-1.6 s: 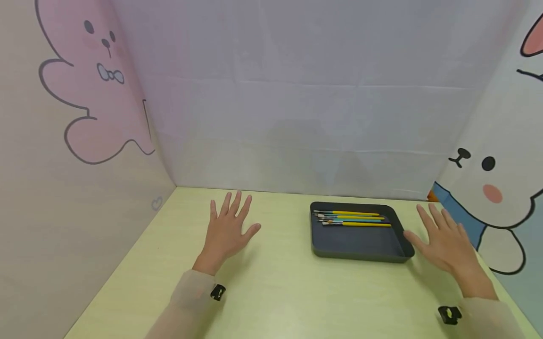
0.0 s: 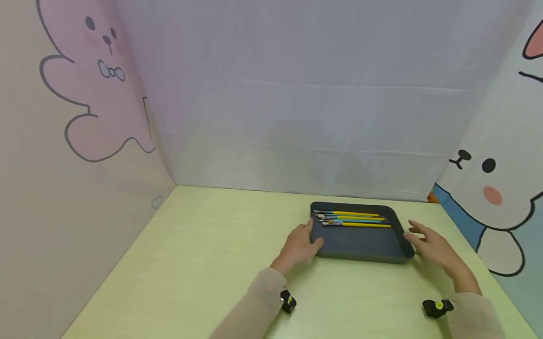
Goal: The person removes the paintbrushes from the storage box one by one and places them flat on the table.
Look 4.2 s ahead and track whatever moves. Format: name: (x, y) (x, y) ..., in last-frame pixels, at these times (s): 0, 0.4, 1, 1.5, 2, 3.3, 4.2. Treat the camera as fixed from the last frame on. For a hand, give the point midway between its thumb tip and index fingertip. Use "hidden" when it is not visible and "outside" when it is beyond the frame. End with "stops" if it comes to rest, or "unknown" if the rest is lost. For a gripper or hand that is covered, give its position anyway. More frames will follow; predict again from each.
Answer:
dark gray storage tray: (360, 233) (359, 232) (359, 232) (356, 232) (349, 232) (316, 234) (300, 240)
left hand: (314, 227) (312, 227) (311, 227) (307, 227) (299, 227) (269, 229) (253, 235)
right hand: (406, 226) (402, 229) (401, 231) (398, 230) (389, 231) (356, 233) (341, 238)

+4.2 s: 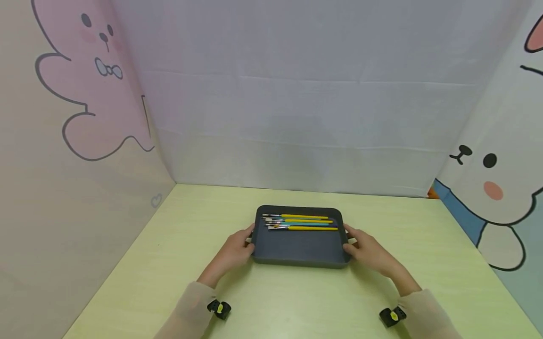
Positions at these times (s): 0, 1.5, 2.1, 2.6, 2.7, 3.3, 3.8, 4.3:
left hand: (253, 233) (247, 240) (251, 240) (253, 245) stops
right hand: (342, 235) (337, 245) (337, 245) (340, 233) (340, 230) (320, 222) (303, 226) (296, 231)

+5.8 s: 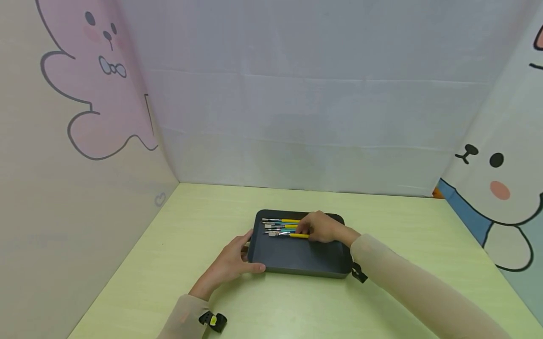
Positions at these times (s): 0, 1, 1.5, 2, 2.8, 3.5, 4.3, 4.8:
wide yellow paintbrush: (304, 236) (333, 215) (364, 214) (380, 219) (384, 225) stops
right hand: (302, 235) (332, 216) (361, 216) (378, 220) (380, 226) (380, 225) (359, 210) (322, 216)

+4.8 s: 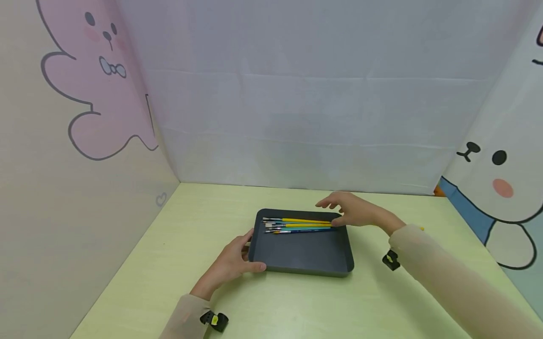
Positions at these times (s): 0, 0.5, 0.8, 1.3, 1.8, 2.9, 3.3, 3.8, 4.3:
thin dark navy paintbrush: (305, 231) (305, 231) (305, 231) (305, 231) (306, 234) (307, 228) (314, 217) (340, 209) (375, 212)
right hand: (323, 215) (306, 223) (303, 227) (301, 234) (302, 236) (305, 226) (314, 216) (339, 209) (371, 214)

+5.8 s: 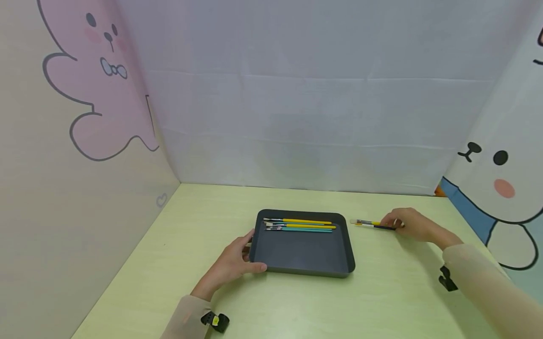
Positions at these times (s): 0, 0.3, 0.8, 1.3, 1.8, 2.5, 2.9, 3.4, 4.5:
right hand: (387, 227) (387, 227) (386, 228) (385, 228) (377, 218) (339, 208) (318, 211) (300, 223) (295, 234)

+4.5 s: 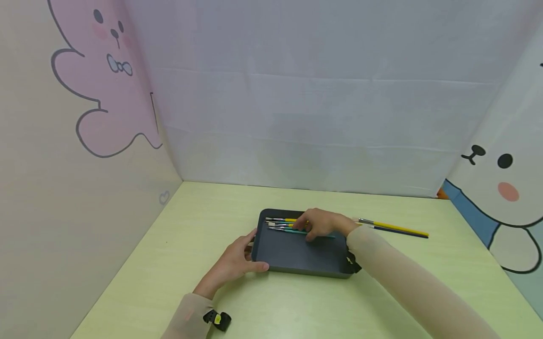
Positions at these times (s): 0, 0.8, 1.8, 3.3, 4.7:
thin teal paintbrush: (301, 233) (302, 235) (307, 218) (383, 224) (391, 232)
right hand: (297, 234) (299, 234) (314, 217) (387, 225) (395, 232)

